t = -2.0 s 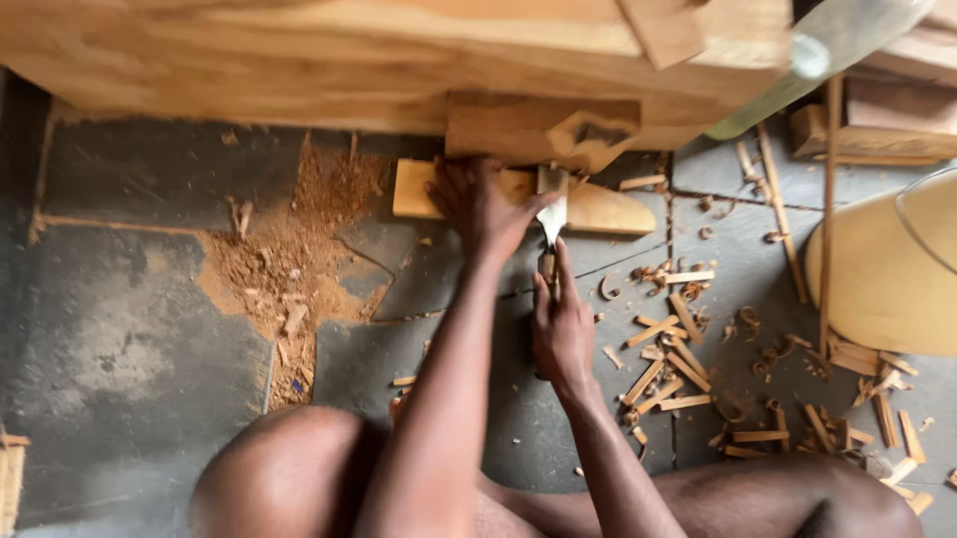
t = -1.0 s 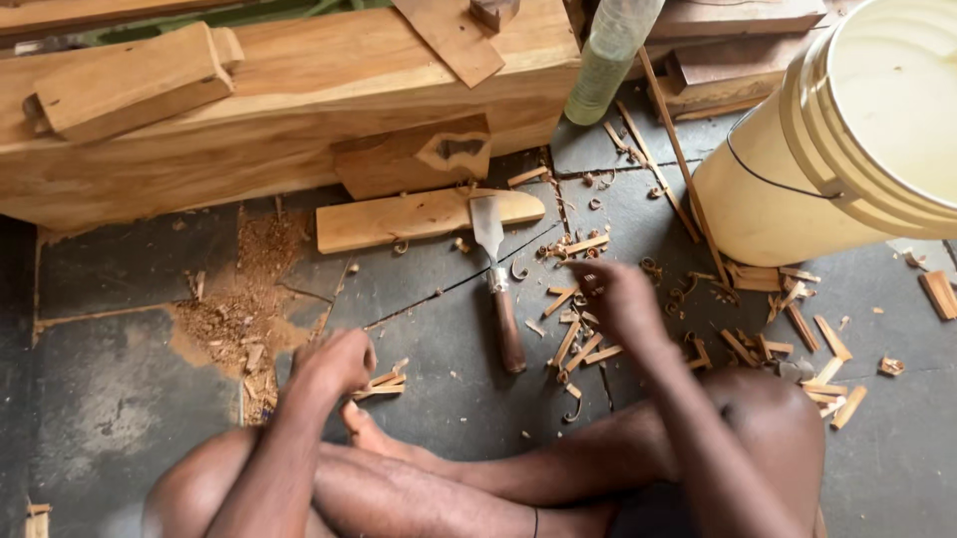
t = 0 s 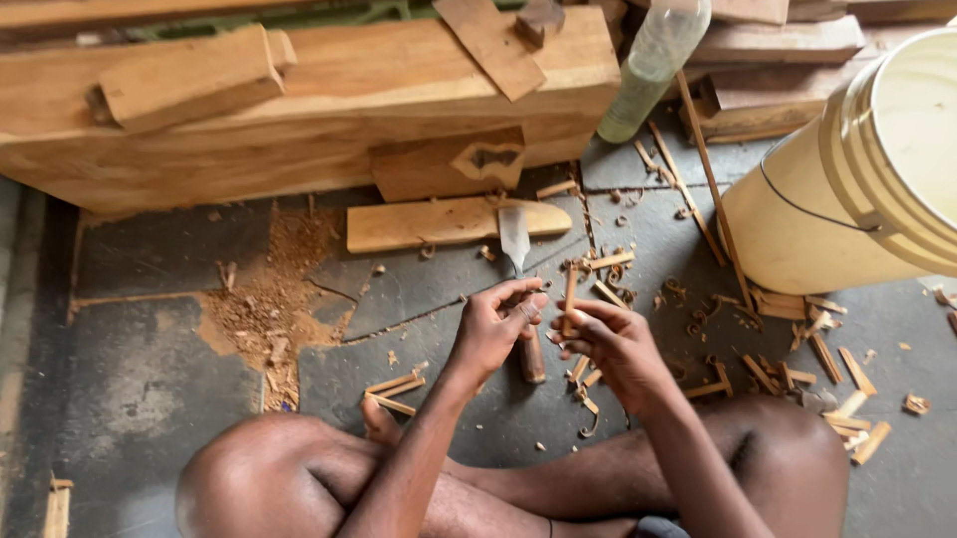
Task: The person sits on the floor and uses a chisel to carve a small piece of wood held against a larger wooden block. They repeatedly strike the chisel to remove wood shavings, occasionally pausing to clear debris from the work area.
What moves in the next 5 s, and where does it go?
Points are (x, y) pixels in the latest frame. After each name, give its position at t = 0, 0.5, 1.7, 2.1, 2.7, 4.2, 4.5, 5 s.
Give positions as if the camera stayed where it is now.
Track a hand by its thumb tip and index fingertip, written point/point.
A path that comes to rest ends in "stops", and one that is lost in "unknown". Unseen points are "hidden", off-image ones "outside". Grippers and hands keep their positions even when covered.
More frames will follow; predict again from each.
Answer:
small thin wooden strip: (570, 299) (544, 290) (468, 195) (470, 195) (468, 200) (472, 204) (475, 199) (476, 197)
left hand: (545, 302)/(543, 287) (542, 284)/(542, 288) (467, 204)/(458, 198) (473, 202)/(463, 201) (471, 201)/(456, 206) (477, 230)/(474, 205) (474, 227)/(472, 198) (472, 223)/(474, 198)
right hand: (581, 317)/(562, 307) (554, 301)/(535, 300) (511, 346)/(544, 288) (532, 329)/(555, 298) (521, 341)/(528, 284) (505, 329)/(515, 277) (503, 321)/(514, 278) (495, 324)/(512, 281)

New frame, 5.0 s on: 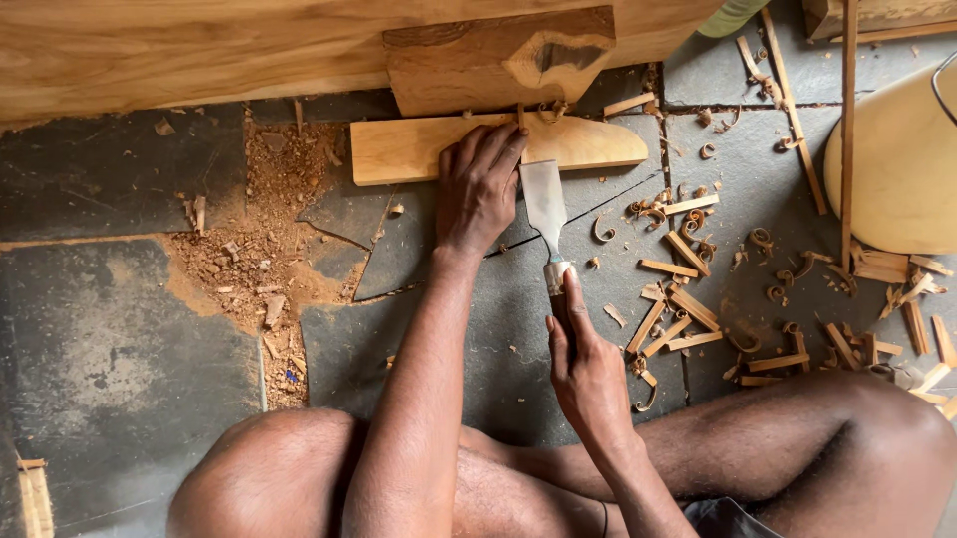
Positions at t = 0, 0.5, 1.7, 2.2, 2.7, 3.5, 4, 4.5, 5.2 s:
wide chisel with wooden handle: (558, 276) (554, 267) (582, 273) (558, 270) (552, 275) (552, 274) (551, 272) (540, 249) (548, 222)
left hand: (512, 168)/(519, 132) (545, 189)/(448, 116) (516, 174)/(516, 137) (510, 181)/(521, 141) (533, 186)/(524, 138) (534, 183)/(523, 138) (532, 182)/(519, 137) (524, 150)/(467, 126) (505, 187)/(448, 134)
right hand: (552, 323)/(576, 267) (549, 318)/(572, 263) (579, 331)/(600, 268) (556, 323)/(573, 267) (549, 324)/(568, 268) (550, 326)/(568, 269) (548, 324)/(567, 271) (535, 297)/(559, 244) (540, 265)/(570, 210)

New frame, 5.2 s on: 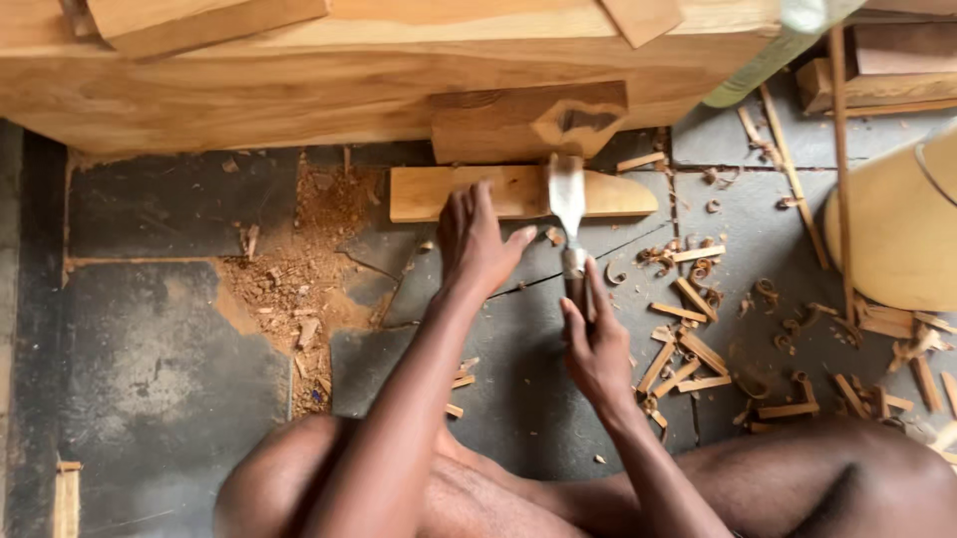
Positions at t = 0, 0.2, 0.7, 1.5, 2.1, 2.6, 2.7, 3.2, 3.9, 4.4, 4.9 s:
wide chisel with wooden handle: (574, 260) (608, 260) (623, 257) (623, 257) (623, 257) (623, 257) (623, 257) (623, 257) (623, 291) (640, 278) (610, 290)
left hand: (534, 227)/(486, 177) (529, 221)/(509, 182) (544, 214)/(555, 187) (536, 205)/(553, 178) (538, 201)/(552, 171) (530, 216)/(547, 176) (535, 210)/(555, 170) (560, 212)/(551, 162) (556, 203)/(530, 166) (553, 204)/(536, 169) (544, 202)/(542, 162)
right hand: (565, 299)/(595, 250) (596, 306)/(625, 265) (669, 329)/(686, 274) (614, 304)/(632, 253) (610, 288)/(635, 232) (619, 288)/(653, 226) (623, 290)/(661, 223) (666, 335)/(729, 248) (609, 338)/(641, 296) (631, 335)/(662, 282) (603, 347)/(626, 287)

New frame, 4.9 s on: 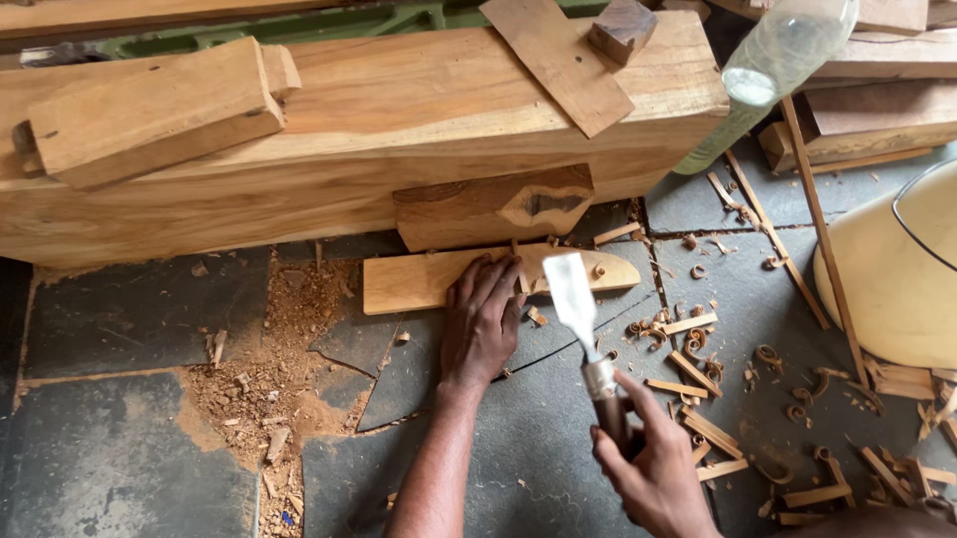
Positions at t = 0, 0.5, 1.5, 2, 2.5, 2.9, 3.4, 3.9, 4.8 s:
wide chisel with wooden handle: (598, 377) (594, 371) (577, 397) (573, 400) (596, 398) (592, 395) (580, 398) (581, 401) (573, 397)
left hand: (523, 294)/(515, 257) (523, 294)/(512, 260) (520, 299)/(505, 260) (517, 296)/(506, 257) (527, 295)/(511, 252) (532, 296)/(520, 260) (524, 300)/(521, 256) (523, 299)/(521, 254) (554, 319)/(469, 250)
right hand: (600, 437)/(615, 370) (604, 434)/(615, 359) (574, 442)/(587, 369) (567, 446)/(587, 371) (583, 441)/(614, 374) (579, 437)/(606, 368) (571, 444)/(594, 374) (577, 448)/(595, 374) (564, 437)/(589, 367)

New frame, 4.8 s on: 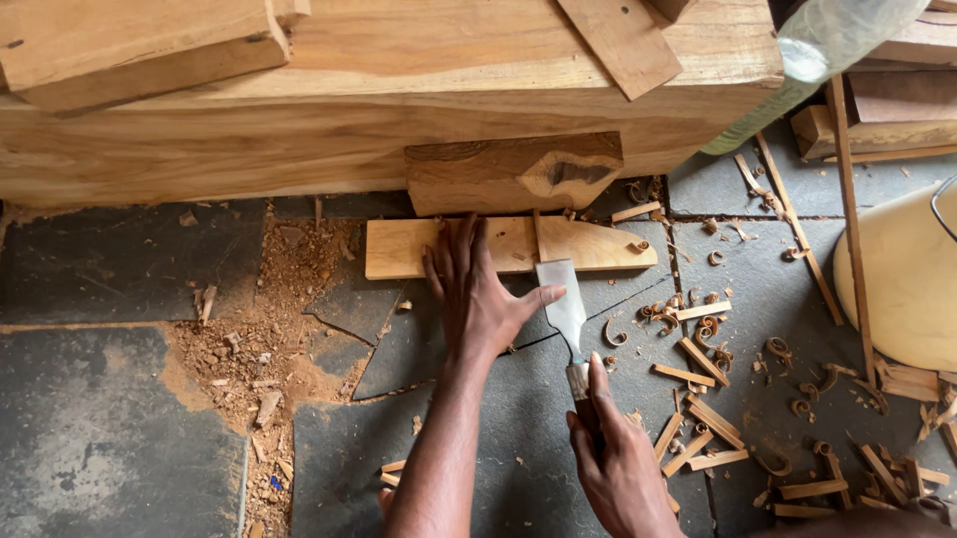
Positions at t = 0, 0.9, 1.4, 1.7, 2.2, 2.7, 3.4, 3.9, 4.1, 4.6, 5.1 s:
wide chisel with wooden handle: (580, 378) (556, 311) (660, 379) (617, 372) (590, 376) (567, 377) (562, 370) (544, 309) (539, 310) (665, 386) (607, 376)
small thin wooden strip: (538, 236) hidden hidden (528, 237) (527, 237) (529, 236) (517, 231) (517, 231) (517, 231) (532, 244) (537, 232)
left hand: (564, 296)/(479, 217) (547, 238)/(477, 212) (550, 243)/(525, 215) (521, 244)/(517, 246) (521, 244)/(512, 245) (531, 242)/(513, 243) (563, 275)/(448, 214) (540, 222)/(450, 209) (542, 237)/(445, 207) (533, 265)/(531, 223) (523, 261)/(539, 250)
right hand: (569, 419)/(598, 349) (547, 350)/(581, 290) (638, 407)/(682, 356) (594, 413)/(638, 349) (578, 421)/(603, 344) (567, 435)/(588, 378) (555, 403)/(582, 339) (534, 339)/(560, 278) (530, 345)/(555, 289) (649, 410)/(686, 365) (590, 406)/(624, 347)

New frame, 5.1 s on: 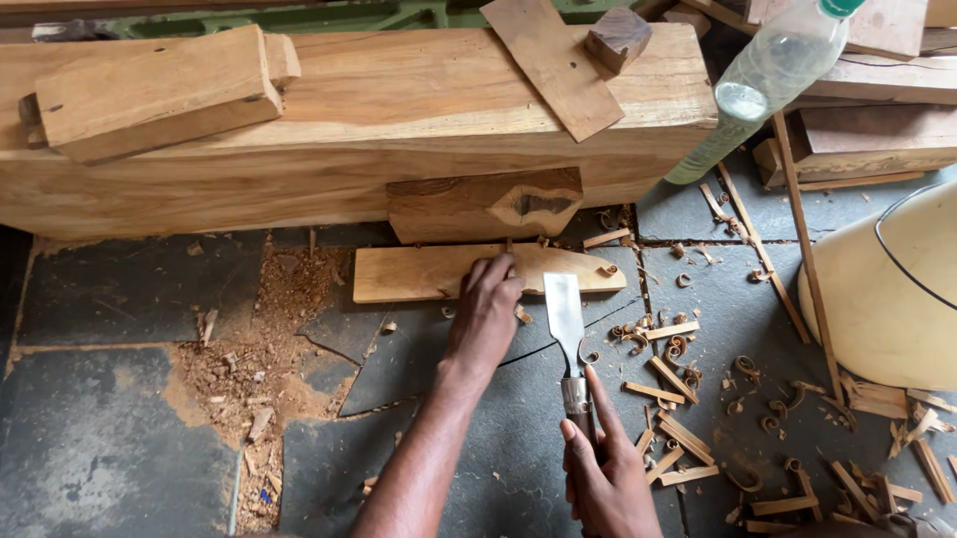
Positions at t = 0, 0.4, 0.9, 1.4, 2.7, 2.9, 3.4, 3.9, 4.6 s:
wide chisel with wooden handle: (576, 395) (563, 390) (550, 396) (546, 396) (526, 329) (564, 357) (580, 401) (579, 400) (566, 402)
small thin wooden strip: (510, 262) (507, 266) (509, 263) (512, 262) (522, 279) (523, 281) (516, 261) stops
left hand: (502, 289)/(517, 279) (517, 298)/(513, 268) (506, 298)/(510, 268) (536, 322)/(507, 265) (520, 245)/(466, 231) (502, 277)/(467, 248) (519, 276)/(510, 266) (512, 269)/(506, 274) (510, 262)/(507, 267)
right hand: (558, 423)/(592, 368) (548, 422)/(576, 364) (537, 428)/(562, 369) (537, 426)/(562, 367) (517, 350)/(540, 299) (549, 385)/(584, 329) (568, 425)/(597, 372) (565, 425)/(597, 372) (553, 430)/(579, 374)

